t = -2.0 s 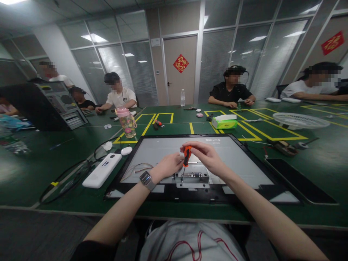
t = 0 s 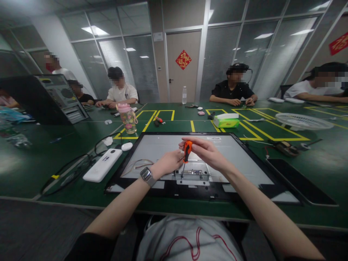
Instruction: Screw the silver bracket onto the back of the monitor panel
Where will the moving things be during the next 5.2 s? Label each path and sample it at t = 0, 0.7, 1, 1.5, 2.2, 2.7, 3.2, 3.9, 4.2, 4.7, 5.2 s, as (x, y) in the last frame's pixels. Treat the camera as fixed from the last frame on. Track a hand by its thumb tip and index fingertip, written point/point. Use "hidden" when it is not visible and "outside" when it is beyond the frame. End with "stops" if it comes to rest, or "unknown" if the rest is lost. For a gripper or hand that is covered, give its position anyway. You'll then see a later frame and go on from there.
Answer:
right hand: (190, 146)/(182, 140) (193, 147)/(185, 143) (190, 148)/(185, 142) (190, 150)/(185, 147) (191, 146)/(182, 142) (191, 153)/(181, 151) (190, 149)/(185, 146) (192, 148)/(184, 147) (189, 147)/(187, 143) (192, 147)/(183, 145) (191, 150)/(187, 148)

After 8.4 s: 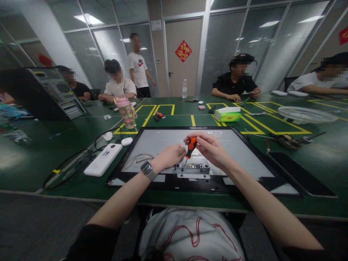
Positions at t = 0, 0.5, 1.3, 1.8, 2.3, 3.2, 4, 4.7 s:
orange and black screwdriver: (189, 154) (189, 155) (190, 153) (189, 153) (190, 154) (190, 155) (197, 147) (203, 152)
right hand: (196, 140)/(189, 139) (195, 143)/(189, 141) (191, 142)/(186, 137) (193, 140)/(186, 138) (191, 142)/(188, 139) (195, 142)/(190, 142) (200, 139)/(198, 128) (198, 139)/(196, 135)

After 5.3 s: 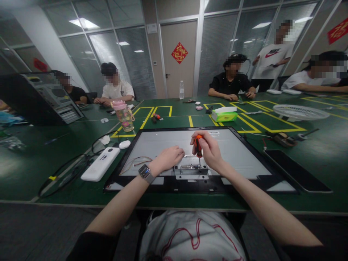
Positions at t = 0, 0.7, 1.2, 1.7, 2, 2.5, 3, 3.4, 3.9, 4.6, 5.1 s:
right hand: (198, 138)/(192, 138) (200, 133)/(194, 137) (202, 131)/(197, 136) (202, 134)/(194, 136) (199, 139)/(196, 137) (202, 138)/(194, 136) (201, 139)/(193, 137) (199, 140)/(195, 138) (202, 139)/(197, 138) (201, 143)/(198, 143) (201, 144)/(198, 144)

